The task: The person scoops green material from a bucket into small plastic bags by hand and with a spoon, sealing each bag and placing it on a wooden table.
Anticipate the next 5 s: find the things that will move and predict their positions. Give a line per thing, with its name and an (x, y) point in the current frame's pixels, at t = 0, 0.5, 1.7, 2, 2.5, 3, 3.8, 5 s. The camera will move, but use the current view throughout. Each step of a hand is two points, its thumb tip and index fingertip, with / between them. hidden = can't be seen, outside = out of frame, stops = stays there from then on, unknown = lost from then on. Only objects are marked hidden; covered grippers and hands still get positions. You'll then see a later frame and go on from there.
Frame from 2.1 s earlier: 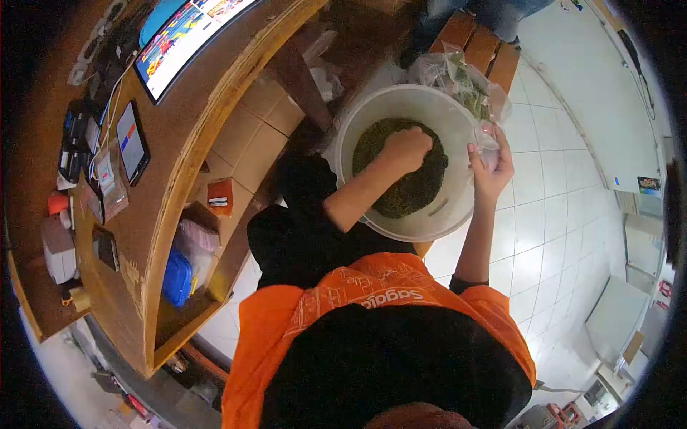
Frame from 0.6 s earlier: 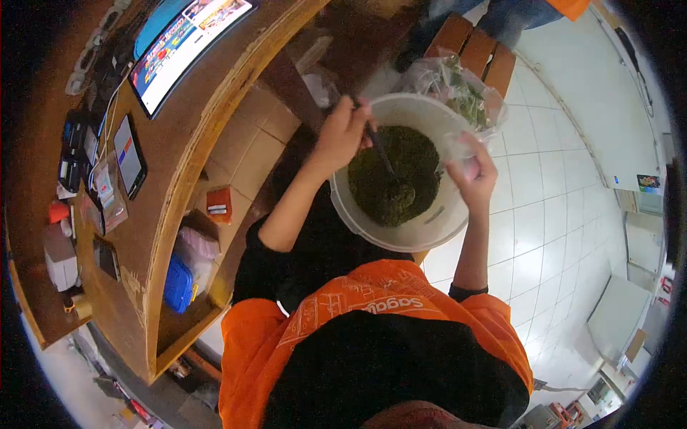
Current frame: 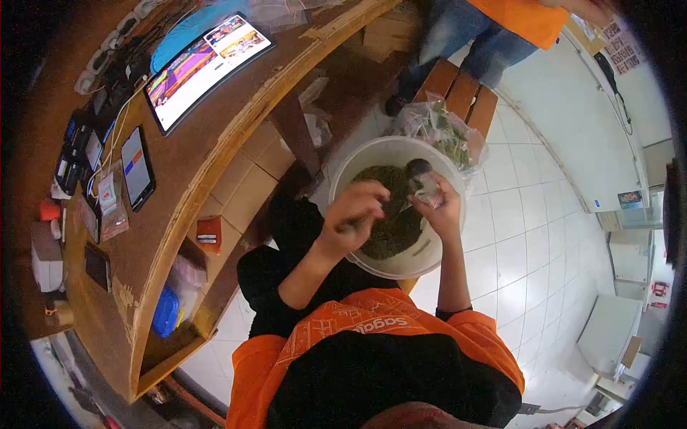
small clear zip bag: (427, 190) (407, 199) (393, 206) (456, 151) hidden hidden hidden hidden
small clear zip bag: hidden hidden hidden hidden (397, 210) (377, 204) (386, 198) (390, 211)
left hand: (389, 217)/(389, 215) (394, 197)/(386, 170) (386, 201)/(370, 182) (391, 198)/(376, 171) (394, 203)/(392, 189) (373, 188)/(376, 177) (385, 200)/(380, 195) (382, 208)/(385, 195)
right hand: (410, 202)/(424, 176) (396, 202)/(417, 176) (404, 199)/(403, 196) (464, 158)/(467, 150) (381, 206)/(387, 171) (368, 256)/(365, 257) (389, 201)/(389, 190) (388, 219)/(386, 183)

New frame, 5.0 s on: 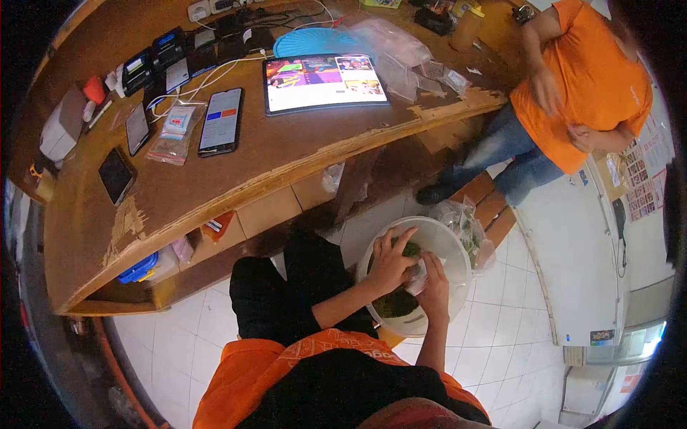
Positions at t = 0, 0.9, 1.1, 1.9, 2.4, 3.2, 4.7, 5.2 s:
black long-handled spoon: hidden (424, 270) (423, 269) (403, 287) (415, 262) (433, 251) hidden hidden
small clear zip bag: (416, 275) (477, 278) (477, 277) (476, 276) (472, 277) (443, 272) (428, 268) (425, 272)
left hand: (410, 270)/(417, 261) (412, 275)/(410, 276) (406, 267)/(404, 267) (387, 299)/(389, 290) (414, 274)/(406, 273) (438, 255)/(437, 246) (418, 259)/(415, 240) (422, 271)/(421, 250)
right hand: (412, 280)/(425, 251) (466, 271)/(489, 261) (465, 271)/(487, 262) (465, 271)/(487, 261) (460, 270)/(484, 258) (431, 281)/(461, 249) (440, 272)/(440, 267) (433, 272)/(433, 269)

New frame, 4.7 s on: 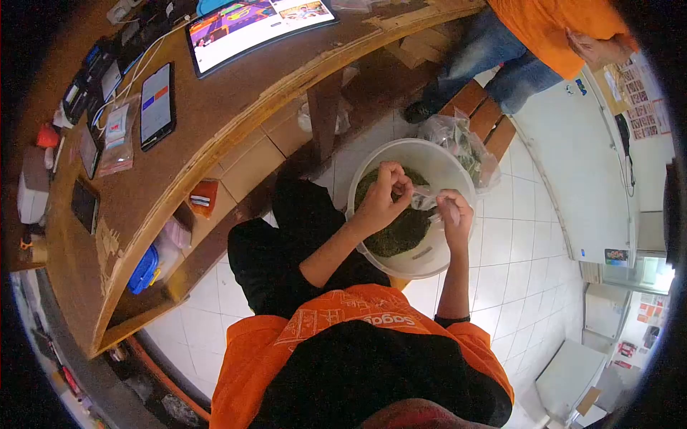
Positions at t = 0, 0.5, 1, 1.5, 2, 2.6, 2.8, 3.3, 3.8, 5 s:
small clear zip bag: (424, 199) (421, 205) (419, 210) (481, 163) hidden hidden hidden hidden hidden hidden
small clear zip bag: hidden hidden hidden hidden hidden (421, 211) (418, 203) (418, 192) (417, 196) (417, 190)
left hand: (410, 192)/(402, 171) (418, 204)/(412, 181) (420, 214)/(413, 186) (421, 205)/(424, 189) (423, 202)/(425, 189) (410, 199)/(418, 191) (410, 193)/(417, 187) (409, 192)/(407, 180) (415, 200)/(408, 194) (404, 199)/(395, 194)
right hand: (440, 201)/(439, 196) (431, 203)/(431, 200) (435, 205)/(435, 200) (482, 168)/(499, 158) (469, 180)/(487, 160) (405, 208)/(400, 203) (400, 230)/(391, 233) (423, 191)/(422, 186) (418, 200)/(420, 190) (428, 199)/(431, 191)

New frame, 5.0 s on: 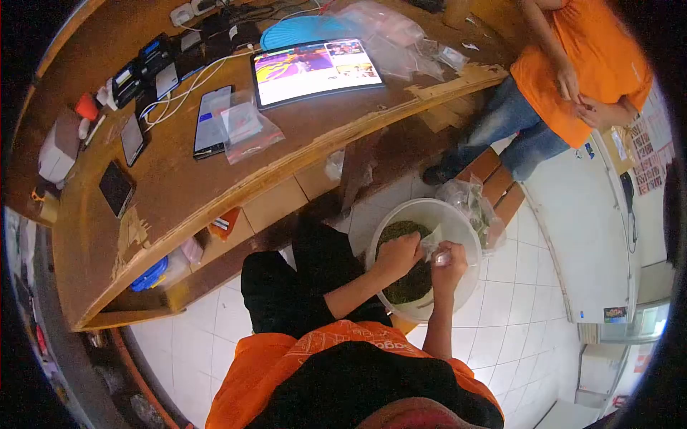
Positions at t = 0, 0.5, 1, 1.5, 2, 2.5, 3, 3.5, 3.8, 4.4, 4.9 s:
black long-handled spoon: (440, 261) (440, 261) (440, 261) (440, 261) (432, 265) (413, 278) (415, 250) (416, 254) (412, 244) (431, 250) (432, 251)
small clear zip bag: (432, 243) (438, 246) (428, 260) (480, 253) (486, 253) (486, 252) (481, 251) (477, 254) (476, 253) (452, 251) (450, 248)
left hand: (419, 250)/(412, 246) (420, 252)/(424, 247) (416, 259)/(425, 249) (423, 232)/(422, 233) (425, 262)/(424, 258) (402, 287)/(399, 283) (424, 245)/(418, 245) (427, 249)/(421, 249) (423, 231)/(417, 234) (436, 254)/(437, 248) (439, 251)/(435, 219)
right hand: (440, 251)/(444, 244) (432, 252)/(437, 249) (424, 268)/(432, 236) (467, 253)/(488, 238) (472, 253)/(493, 240) (472, 252)/(493, 238) (467, 251)/(489, 236) (461, 255)/(485, 237) (459, 255)/(481, 237) (437, 256)/(457, 232) (437, 250)/(458, 232)

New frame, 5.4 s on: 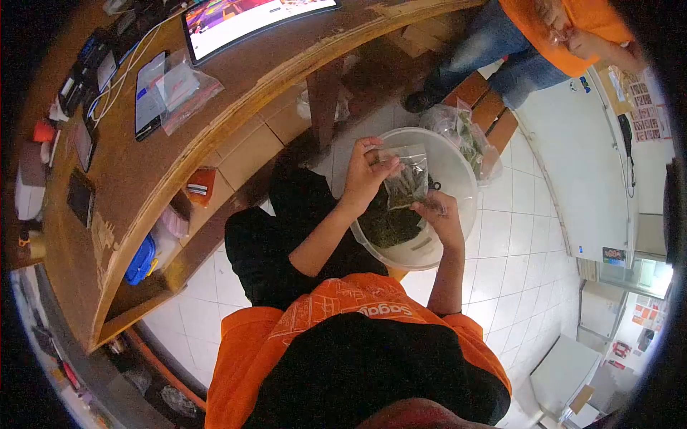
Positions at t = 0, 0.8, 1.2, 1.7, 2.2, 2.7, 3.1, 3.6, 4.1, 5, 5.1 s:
small clear zip bag: (406, 177) (416, 194) (434, 185) hidden hidden hidden hidden hidden hidden hidden hidden
left hand: (396, 159)/(381, 142) (409, 189)/(399, 165) (407, 181)/(398, 161) (409, 180)/(407, 168) (409, 189)/(412, 180) (401, 175)/(393, 167) (404, 193)/(382, 188) (409, 195)/(390, 188) (406, 196)/(402, 186) (404, 200)/(394, 194) (404, 199)/(396, 192)
right hand: (413, 209)/(417, 200) (423, 193)/(423, 189) (453, 181)/(453, 181) (445, 173)/(464, 147) (399, 200)/(413, 170) (384, 241)/(373, 247) (418, 192)/(409, 189) (415, 192)/(413, 187) (412, 195)/(414, 183) (414, 199)/(414, 185) (430, 192)/(433, 185)

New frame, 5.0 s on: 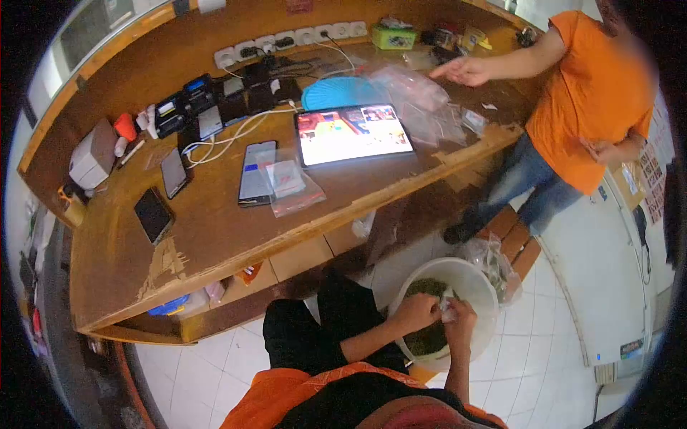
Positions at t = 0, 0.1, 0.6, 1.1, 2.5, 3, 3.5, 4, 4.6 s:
black long-handled spoon: hidden hidden hidden hidden (439, 317) (432, 321) (440, 303) (435, 315) (441, 303)
small clear zip bag: (448, 306) (451, 303) (445, 302) (443, 313) (505, 315) (504, 312) stops
left hand: (439, 313)/(432, 307) (440, 311)/(434, 306) (435, 305)/(439, 297) (435, 315)/(440, 307) (436, 319)/(432, 313) (428, 334)/(419, 327) (447, 303)/(439, 302) (428, 323)/(420, 321) (448, 301)/(439, 301)
right hand: (447, 311)/(450, 300) (461, 306)/(464, 301) (442, 315)/(457, 285) (437, 323)/(449, 294) (495, 313)/(509, 302) (492, 314)/(512, 299) (490, 314)/(512, 297) (493, 314)/(512, 297) (487, 313)/(506, 297)

